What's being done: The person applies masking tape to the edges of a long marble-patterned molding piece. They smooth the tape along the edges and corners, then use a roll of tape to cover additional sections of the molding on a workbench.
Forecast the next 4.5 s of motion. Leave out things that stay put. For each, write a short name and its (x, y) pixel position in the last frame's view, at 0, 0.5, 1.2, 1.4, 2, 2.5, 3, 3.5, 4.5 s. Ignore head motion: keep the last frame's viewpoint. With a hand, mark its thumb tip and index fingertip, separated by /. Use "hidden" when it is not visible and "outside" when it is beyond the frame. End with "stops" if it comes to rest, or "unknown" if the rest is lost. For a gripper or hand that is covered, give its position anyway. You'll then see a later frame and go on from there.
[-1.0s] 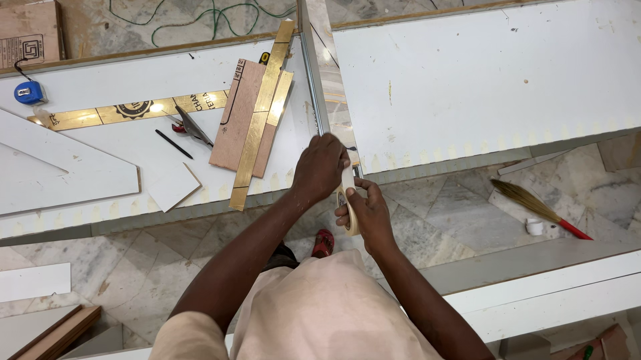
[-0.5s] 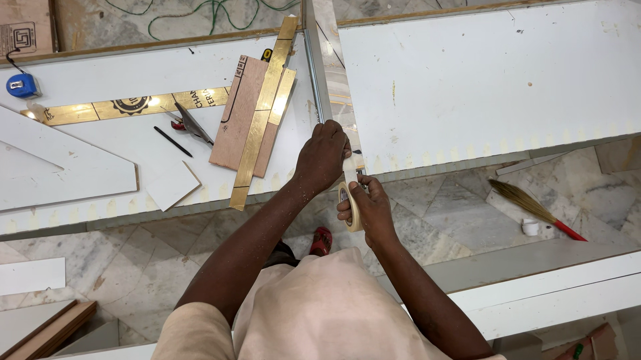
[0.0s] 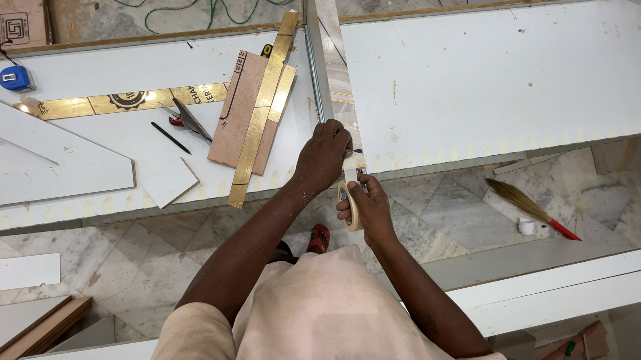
roll of cream masking tape: (350, 207) (349, 209) (345, 209) (346, 210) (346, 208) (346, 204) (334, 204) (323, 218) (354, 230)
left hand: (349, 151)/(346, 143) (356, 160)/(354, 124) (357, 146)/(348, 138) (355, 180)/(354, 159) (354, 182)/(353, 160) (353, 180)/(353, 156) (352, 178)/(354, 155) (351, 178)/(354, 156) (354, 208)/(347, 206)
right hand: (352, 184)/(351, 179) (355, 183)/(350, 186) (352, 184)/(348, 189) (354, 185)/(349, 185) (351, 183)/(343, 185) (353, 180)/(343, 182) (351, 177)/(342, 177) (335, 191)/(329, 194) (350, 222)/(354, 195)

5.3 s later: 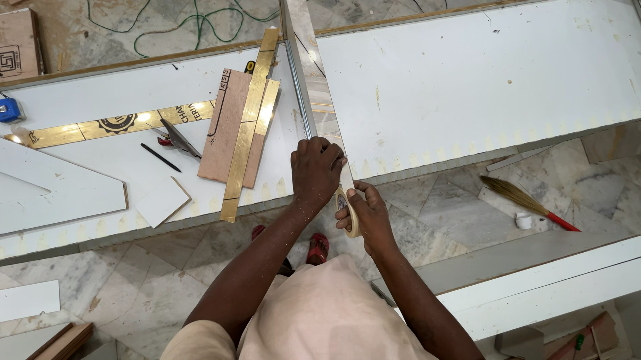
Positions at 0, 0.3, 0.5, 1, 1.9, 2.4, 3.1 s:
roll of cream masking tape: (347, 212) (347, 214) (344, 219) (344, 220) (336, 213) (306, 254) (344, 260)
left hand: (344, 161)/(339, 158) (346, 160)/(325, 124) (348, 160)/(323, 117) (350, 160)/(341, 136) (348, 182)/(344, 151) (351, 184)/(348, 155) (318, 199)/(308, 183)
right hand: (351, 190)/(349, 185) (351, 192)/(350, 185) (353, 195)/(346, 196) (350, 194)/(341, 198) (349, 185)/(339, 190) (312, 220)/(307, 226) (341, 239)/(338, 239)

